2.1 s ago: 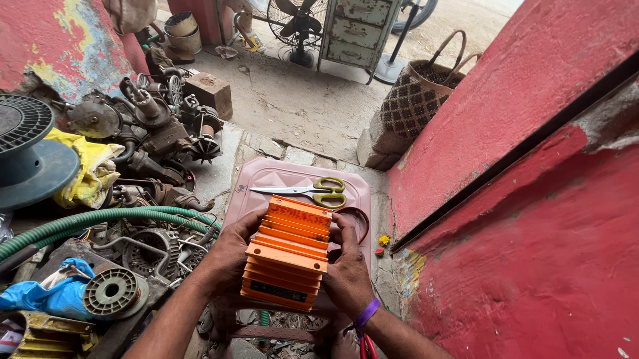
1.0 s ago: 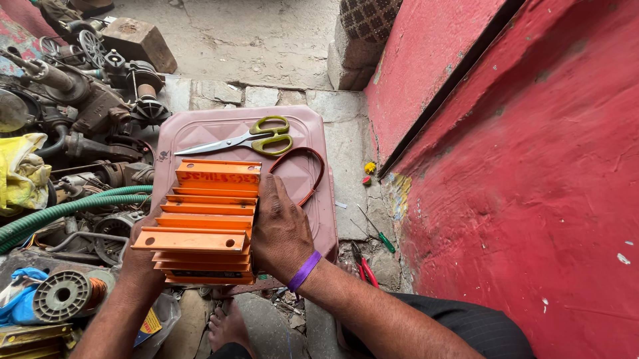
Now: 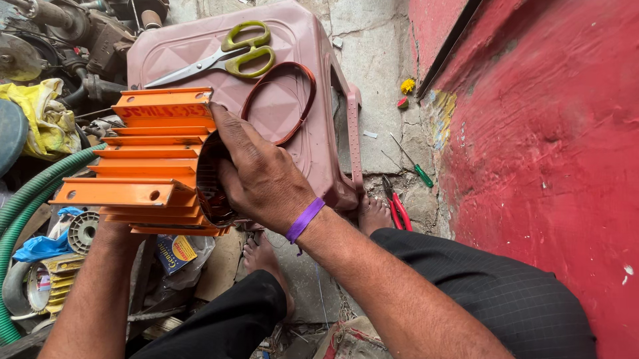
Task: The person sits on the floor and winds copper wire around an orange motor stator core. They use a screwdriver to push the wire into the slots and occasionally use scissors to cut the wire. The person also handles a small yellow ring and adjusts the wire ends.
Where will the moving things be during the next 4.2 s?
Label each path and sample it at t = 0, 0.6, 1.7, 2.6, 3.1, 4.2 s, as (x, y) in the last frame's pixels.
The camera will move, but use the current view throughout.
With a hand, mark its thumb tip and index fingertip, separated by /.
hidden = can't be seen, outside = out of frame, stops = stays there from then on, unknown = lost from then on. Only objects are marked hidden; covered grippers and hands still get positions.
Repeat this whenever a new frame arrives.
orange finned motor stator: (155, 165) (149, 169) (172, 173) stops
green-handled scissors: (215, 60) (215, 60) (215, 60) (215, 60) (215, 60) (234, 24)
small white insulation strip: (370, 134) (370, 134) (364, 128) outside hidden (196, 272)
left hand: (164, 148)/(170, 141) (167, 145)/(170, 136) (209, 160)/(214, 153) (63, 131)/(86, 113) (219, 288)/(204, 265) (155, 290)/(166, 250)
right hand: (227, 163)/(215, 99) (225, 165)/(211, 110) (369, 131)/(380, 136) outside (204, 301)/(198, 293) (194, 38)/outside

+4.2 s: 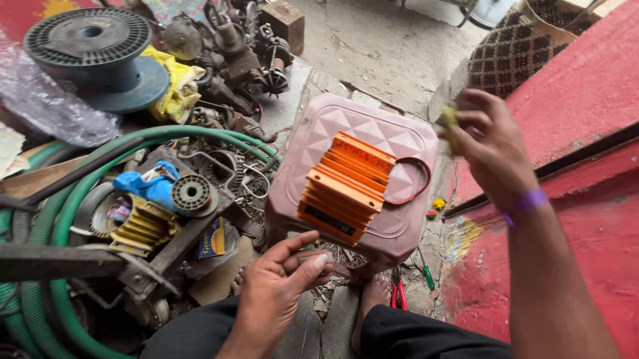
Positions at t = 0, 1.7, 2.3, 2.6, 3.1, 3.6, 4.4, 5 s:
orange finned motor stator: (345, 187) (345, 187) (345, 187) (345, 187) (345, 187) (345, 187) (345, 187) (324, 170)
green-handled scissors: (449, 130) (444, 174) (386, 132) stops
small white insulation strip: (326, 259) (337, 267) hidden hidden hidden (356, 277) (371, 259) hidden
left hand: (318, 257)/(316, 233) (328, 277)/(332, 268) (355, 224)/(363, 214) unknown
right hand: (439, 129)/(462, 95) (430, 207)/(453, 189) (406, 211)/(401, 197) (373, 249)/(362, 238) (376, 284)/(365, 275) (382, 288)/(371, 273) (398, 269)/(390, 259) (382, 203)/(383, 190)

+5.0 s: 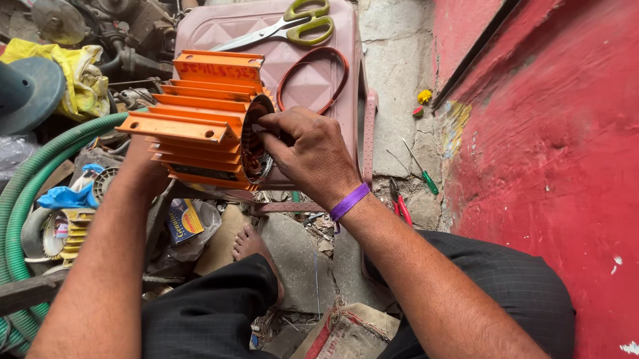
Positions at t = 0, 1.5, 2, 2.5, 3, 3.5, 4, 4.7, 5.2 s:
orange finned motor stator: (202, 120) (220, 124) (223, 119) (221, 123) (231, 119) (218, 123) (221, 121) stops
left hand: (170, 115)/(185, 114) (191, 114)/(203, 110) (183, 110)/(198, 111) (199, 117)/(205, 113) (192, 117)/(203, 117) (187, 112)/(199, 118) (195, 116)/(203, 120) stops
right hand: (264, 136)/(261, 118) (262, 137)/(269, 126) (266, 134)/(274, 126) (279, 140)/(268, 127) (277, 134)/(273, 127) (267, 135)/(265, 121) (271, 140)/(267, 128) (270, 138)/(271, 131) (271, 141)/(272, 136)

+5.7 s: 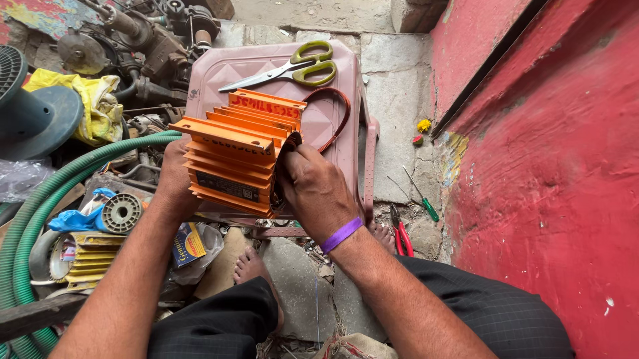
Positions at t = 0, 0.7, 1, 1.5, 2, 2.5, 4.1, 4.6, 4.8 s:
orange finned motor stator: (240, 153) (244, 153) (243, 155) (215, 169) (207, 170) (208, 169) (249, 177) (266, 188) (251, 197)
left hand: (208, 140)/(217, 143) (213, 136)/(221, 132) (223, 140)/(231, 134) (174, 122)/(198, 126) (155, 142)/(170, 144) (159, 142)/(172, 138) unknown
right hand: (280, 170)/(282, 162) (286, 168)/(289, 167) (273, 154)/(306, 115) (295, 153)/(281, 116) (282, 157)/(270, 113) (282, 159)/(271, 114) (304, 164)/(300, 161) (308, 165)/(315, 161) (302, 176)/(300, 176)

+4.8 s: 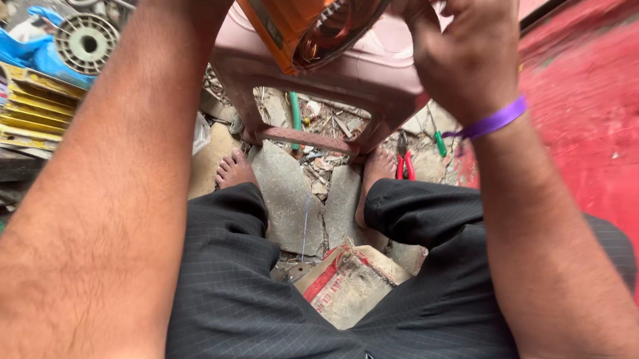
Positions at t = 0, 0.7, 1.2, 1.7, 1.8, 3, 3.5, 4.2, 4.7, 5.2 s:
orange finned motor stator: (310, 28) outside outside outside outside outside outside outside outside outside
right hand: (405, 6)/(399, 8) (304, 60)/(281, 31) (307, 63)/(286, 40) (326, 85)/(310, 29) (320, 75)/(303, 21) (329, 56)/(333, 23) (321, 13)/outside outside outside (307, 43)/outside

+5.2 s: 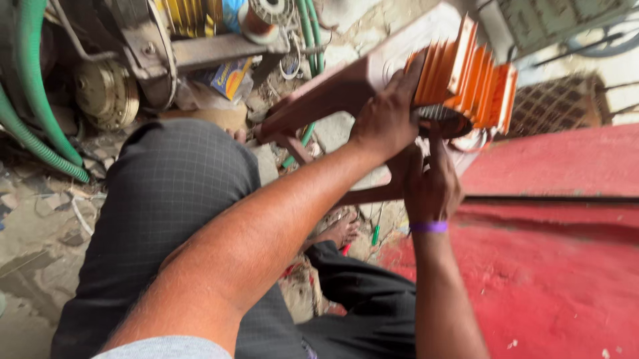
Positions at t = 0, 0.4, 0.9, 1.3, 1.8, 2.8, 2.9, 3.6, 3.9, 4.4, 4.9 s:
left hand: (413, 113)/(411, 50) (412, 114)/(413, 49) (415, 117)/(409, 57) (403, 109)/(415, 48) (419, 118)/(414, 58) (420, 117)/(420, 55) (416, 118)/(417, 59) (417, 115)/(418, 51) (412, 112)/(418, 54) (425, 113)/(418, 52) (428, 114)/(424, 54)
right hand: (423, 145)/(440, 126) (406, 141)/(409, 133) (428, 137)/(432, 128) (432, 127)/(438, 134) (419, 128)/(417, 124) (416, 138)/(420, 122) (412, 142)/(420, 121) (441, 136)/(447, 125) (445, 138)/(437, 130) (450, 149)/(468, 144) (453, 120)/(478, 119)

